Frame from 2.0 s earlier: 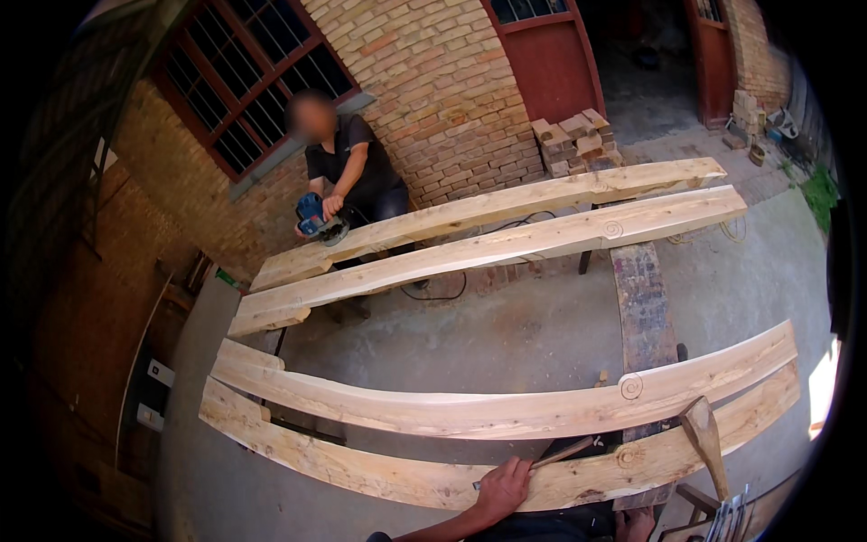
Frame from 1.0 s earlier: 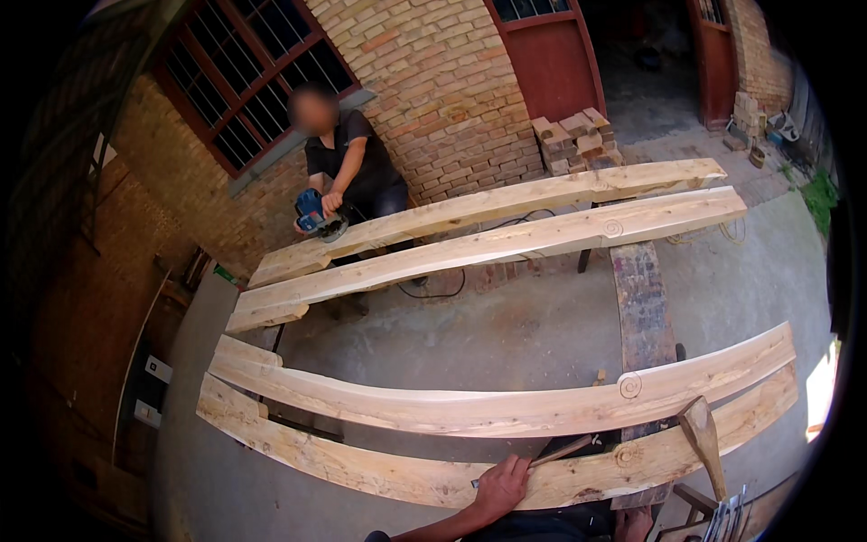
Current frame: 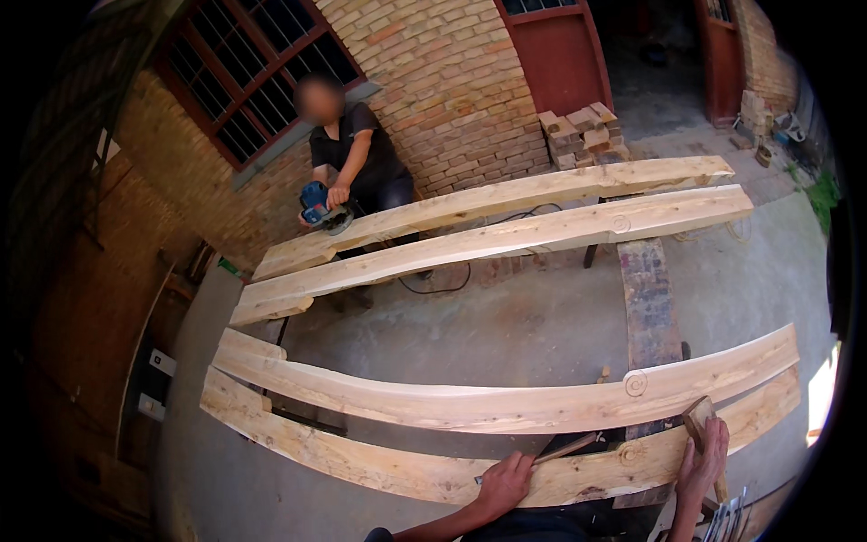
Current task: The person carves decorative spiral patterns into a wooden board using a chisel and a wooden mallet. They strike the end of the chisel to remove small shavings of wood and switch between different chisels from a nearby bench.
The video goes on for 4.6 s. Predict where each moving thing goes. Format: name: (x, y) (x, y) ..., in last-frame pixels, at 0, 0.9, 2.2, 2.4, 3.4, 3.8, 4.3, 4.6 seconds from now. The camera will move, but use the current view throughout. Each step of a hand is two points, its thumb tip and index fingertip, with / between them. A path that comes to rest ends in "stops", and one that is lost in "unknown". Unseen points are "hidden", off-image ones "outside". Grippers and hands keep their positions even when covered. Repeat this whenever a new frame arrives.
wooden mallet: (706, 436) (705, 437) (699, 448) (695, 450) (693, 460) (706, 446) (706, 406) (681, 325)
wood-handled chisel with flared blade: (545, 458) (545, 457) (537, 359) (566, 350) (594, 328) (594, 328) (596, 331) (602, 341)
left hand: (534, 467)/(532, 459) (533, 468)/(532, 459) (560, 371)/(552, 361) (588, 363)/(580, 357) (619, 358)/(615, 350) (620, 357)/(615, 349) (621, 362)/(617, 354) (622, 366)/(622, 362)
right hand: (694, 447)/(712, 421) (693, 435)/(718, 405) (686, 443)/(716, 409) (682, 446)/(711, 410) (683, 448)/(714, 409) (702, 428)/(726, 402) (721, 372)/(711, 359) (697, 326)/(706, 284)

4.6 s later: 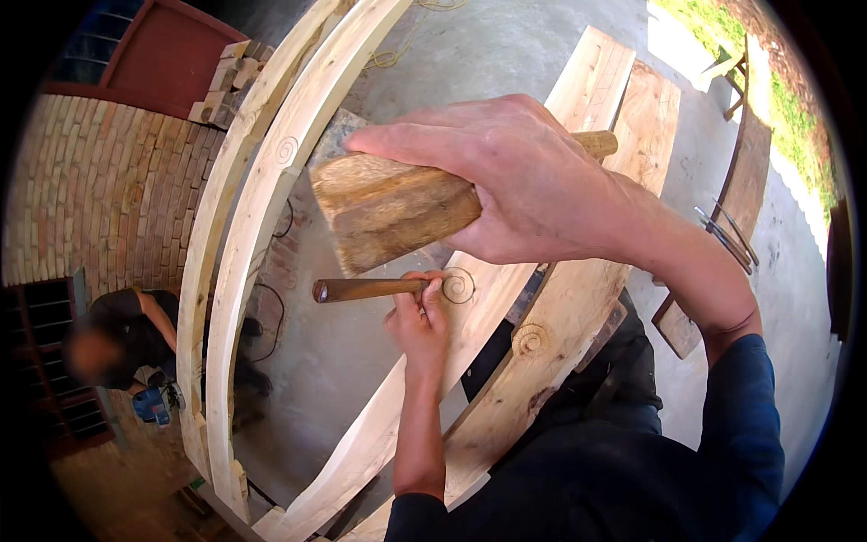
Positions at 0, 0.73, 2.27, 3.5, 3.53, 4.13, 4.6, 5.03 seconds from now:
wooden mallet: (433, 194) (388, 190) (504, 185) (424, 163) (416, 152) (480, 187) outside (427, 148)
wood-handled chisel with flared blade: (379, 287) hidden (369, 270) (408, 259) (402, 258) (384, 275) (400, 276) (406, 275)
left hand: (428, 281)/(423, 277) (426, 289)/(422, 275) (351, 224)/(386, 273) (425, 209)/(427, 267) (427, 210)/(427, 267) (379, 227)/(397, 269) (408, 226)/(413, 281) (420, 228)/(429, 273)
right hand: (439, 212)/(385, 153) (355, 237)/(336, 224) (529, 179)/(453, 132) (389, 165)/(350, 150) (383, 151)/(340, 127) (491, 161)/(445, 132) (427, 88)/outside (399, 149)/(384, 118)

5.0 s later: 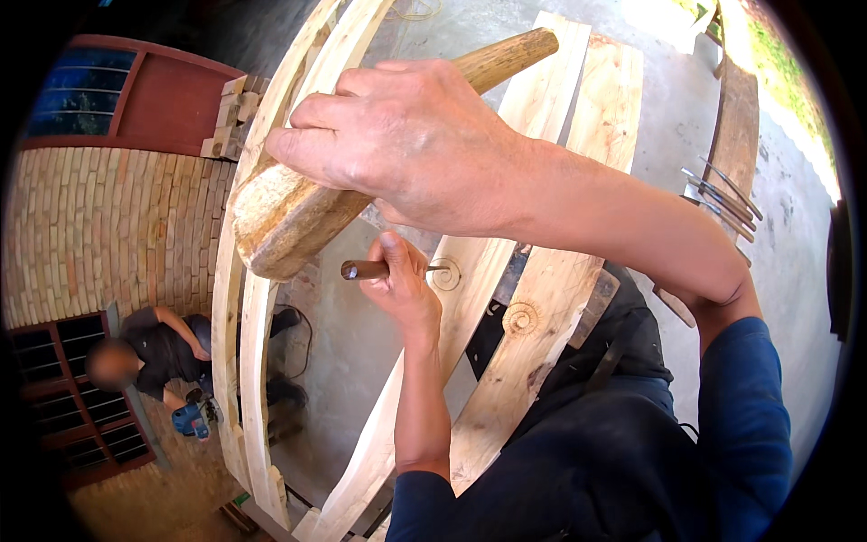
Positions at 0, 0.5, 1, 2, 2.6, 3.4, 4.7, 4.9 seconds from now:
wooden mallet: (352, 169) (291, 161) (390, 194) (402, 207) (566, 175) (569, 181) (561, 180) (561, 180)
wood-handled chisel with flared blade: (382, 270) (390, 265) (394, 273) (394, 274) (350, 348) (525, 291) (679, 294) (696, 276)
left hand: (387, 229)/(403, 266) (404, 230)/(408, 255) (399, 232)/(414, 265) (394, 228)/(404, 244) (353, 307)/(362, 345) (581, 263)/(546, 292) (672, 395)/(681, 380) (656, 374)/(662, 357)
right hand: (334, 174)/(316, 156) (326, 186)/(304, 153) (364, 198)/(335, 189) (357, 207)/(332, 187) (560, 200)/(541, 144) (561, 206)/(546, 147) (674, 297)/(664, 276) (689, 268)/(678, 250)

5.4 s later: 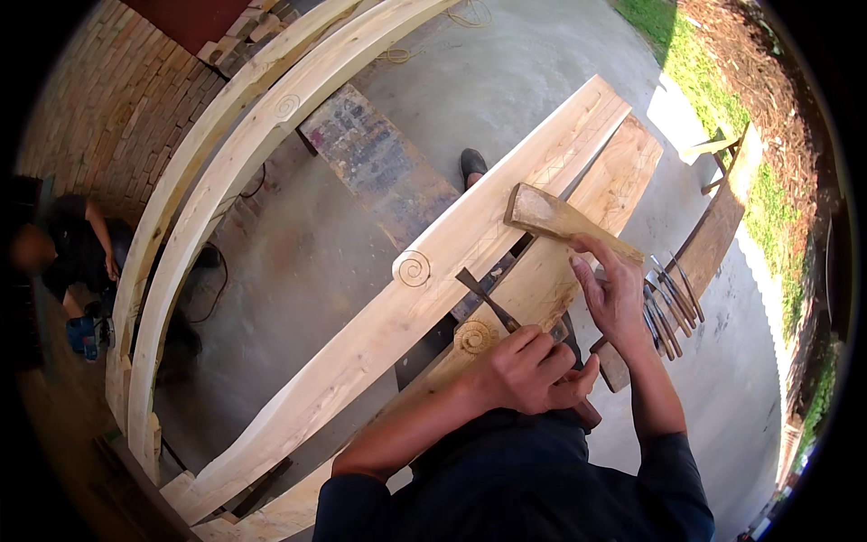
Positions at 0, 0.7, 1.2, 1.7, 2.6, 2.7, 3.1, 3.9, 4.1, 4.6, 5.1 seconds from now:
wooden mallet: (559, 221) (578, 222) (622, 209) (552, 133) (548, 126) (569, 111) (554, 208) (544, 217) stops
wood-handled chisel with flared blade: (528, 346) (516, 271) (504, 244) (480, 218) (472, 212) (485, 220) (535, 377) (581, 388) (612, 357) (662, 305) (667, 302)
left hand: (585, 372)/(591, 356) (571, 278)/(522, 248) (548, 236)/(498, 227) (513, 203)/(470, 213) (504, 198)/(467, 206) (515, 206)/(476, 212) (581, 413)/(551, 388) (593, 427)/(601, 416) (583, 414)/(594, 406) (513, 381)/(523, 377) (515, 376)/(525, 371)
right hand: (571, 267)/(574, 243) (574, 242)/(585, 200) (607, 218)/(610, 208) (585, 136)/(587, 66) (558, 144)/(557, 84) (563, 130)/(577, 65) (542, 226)/(568, 174) (595, 368)/(567, 386) (612, 357)/(598, 356) (657, 310)/(661, 300) (655, 311)/(659, 303)

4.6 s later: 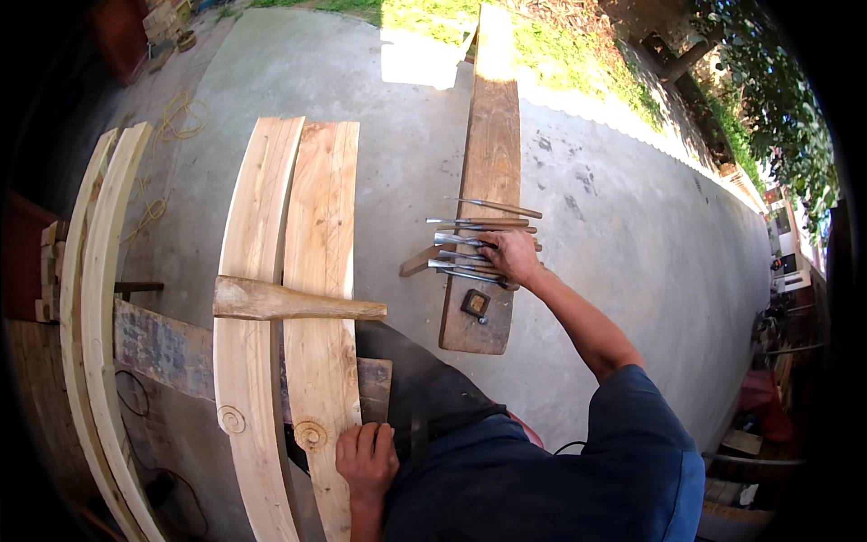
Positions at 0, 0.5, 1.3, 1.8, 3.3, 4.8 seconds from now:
narrow chisel with dark wooden handle: (477, 256) (477, 256) (485, 253) (483, 245) (403, 418) (346, 450)
left hand: (385, 433)/(386, 427) (383, 427)/(384, 421) (386, 423)/(384, 418) (391, 428)/(388, 415) (434, 431)/(443, 415) (327, 434)/(315, 424)
right hand: (483, 251)/(480, 239) (482, 253)/(481, 243) (490, 269)/(494, 269) (498, 262)/(500, 258) (393, 398)/(413, 405) (339, 435)/(372, 462)

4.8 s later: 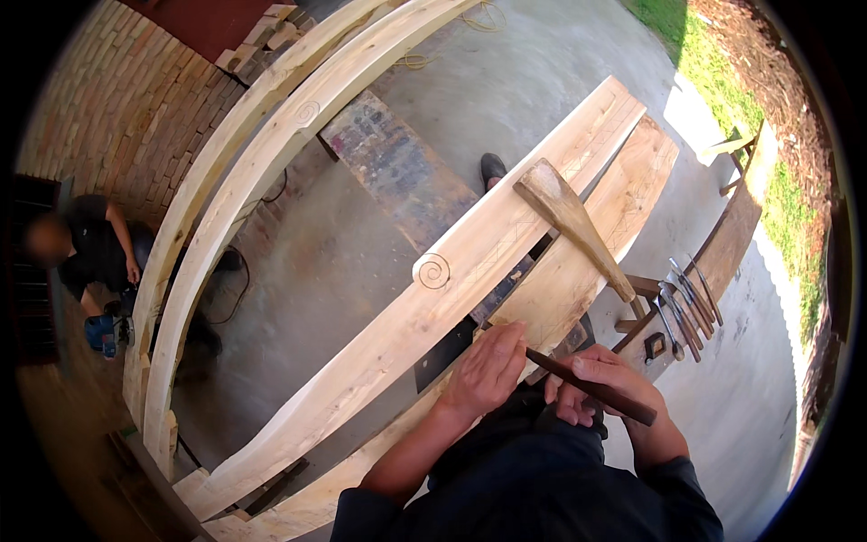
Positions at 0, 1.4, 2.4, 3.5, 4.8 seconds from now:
wooden mallet: (566, 217) (572, 210) (554, 217) (586, 175) (688, 253)
narrow chisel with dark wooden handle: (569, 375) (525, 286) (483, 256) (479, 256) (498, 310)
left hand: (517, 350)/(528, 335) (535, 281)/(528, 267) (501, 253)/(483, 245) (501, 239)/(473, 251) (549, 290)/(500, 317)
right hand: (567, 360)/(557, 400) (585, 246)/(602, 208) (596, 190)/(643, 85) (592, 190)/(613, 117) (640, 266)/(701, 224)

